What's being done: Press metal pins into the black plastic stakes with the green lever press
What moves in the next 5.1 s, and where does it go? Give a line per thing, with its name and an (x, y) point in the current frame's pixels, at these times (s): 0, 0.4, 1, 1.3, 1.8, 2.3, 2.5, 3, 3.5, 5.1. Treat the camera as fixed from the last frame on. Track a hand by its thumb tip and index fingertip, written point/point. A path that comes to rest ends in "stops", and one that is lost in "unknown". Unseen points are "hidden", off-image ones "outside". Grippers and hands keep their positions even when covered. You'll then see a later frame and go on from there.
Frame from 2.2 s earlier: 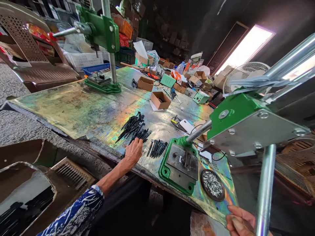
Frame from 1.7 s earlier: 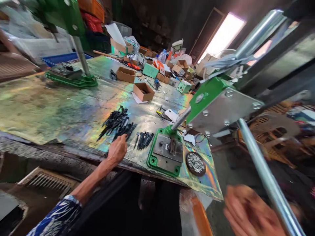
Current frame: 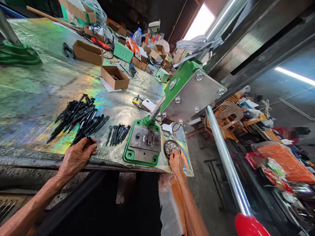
black plastic stake: (89, 141) (89, 141) (89, 139) (101, 142) (129, 153) (127, 157) (127, 158) (128, 153) (143, 137) (149, 129)
left hand: (97, 144)/(96, 142) (98, 144)/(96, 143) (98, 140)/(97, 141) (114, 144)/(113, 146) (137, 154)/(135, 156) (136, 159)/(134, 160) (135, 159)/(133, 161) (138, 158)/(136, 155) (147, 141)/(147, 142) (149, 134)/(150, 134)
right hand: (169, 152)/(171, 152) (170, 151)/(172, 152) (172, 150)/(172, 151) (171, 150)/(170, 154) (144, 164)/(143, 169) (142, 169)/(141, 175) (141, 169)/(140, 175) (141, 165)/(141, 170) (149, 152)/(147, 146) unknown

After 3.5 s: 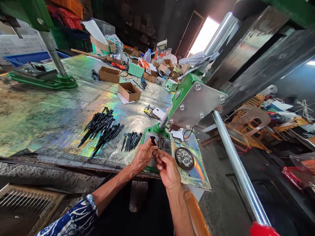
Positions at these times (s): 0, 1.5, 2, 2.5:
black plastic stake: (154, 142) (159, 135) (165, 136) (167, 138)
left hand: (157, 146)/(157, 147) (160, 140)/(160, 140) (161, 142)/(163, 141) (161, 144)/(164, 141)

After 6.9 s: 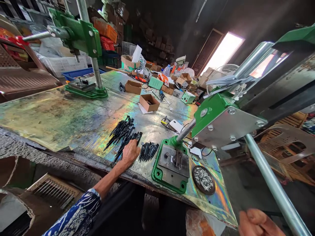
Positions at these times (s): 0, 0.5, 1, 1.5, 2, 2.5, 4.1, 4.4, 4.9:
black plastic stake: (137, 142) (135, 149) stops
left hand: (136, 147)/(137, 144) (135, 152)/(137, 151) stops

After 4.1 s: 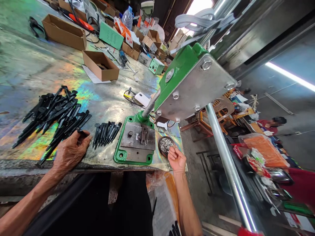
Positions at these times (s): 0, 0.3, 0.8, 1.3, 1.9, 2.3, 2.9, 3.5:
black plastic stake: (83, 134) (82, 134) (82, 134) (81, 134) (83, 134) (70, 140) (107, 168) (115, 169)
small metal pin: (174, 147) (175, 147) (175, 148) (174, 150) hidden hidden (131, 175) (133, 174)
right hand: (176, 146)/(175, 148) (177, 147)/(175, 148) (177, 147)/(176, 149) (175, 150)/(174, 152) (142, 199)/(142, 202) unknown

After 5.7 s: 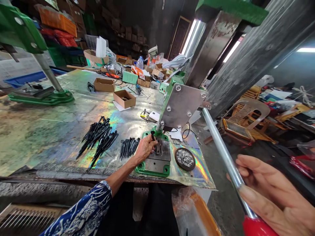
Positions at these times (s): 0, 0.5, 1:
steel press lever with red knob: (228, 164) (216, 160) (207, 157)
black plastic stake: (153, 137) (157, 138) (162, 139)

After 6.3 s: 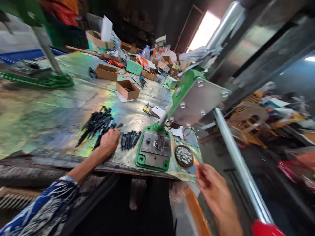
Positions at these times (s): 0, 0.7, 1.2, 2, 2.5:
black plastic stake: (119, 127) (120, 131) (117, 131) (123, 138) (144, 157)
small metal pin: hidden hidden (191, 160) (189, 159) (151, 168)
left hand: (115, 135)/(116, 134) (118, 138)/(115, 138) (115, 138)/(115, 132) (127, 141)/(123, 139) (146, 156)/(146, 154)
right hand: (209, 170)/(201, 170) (186, 159)/(188, 159) (189, 159)/(189, 159) (189, 156)/(190, 159) (152, 167)/(152, 166)

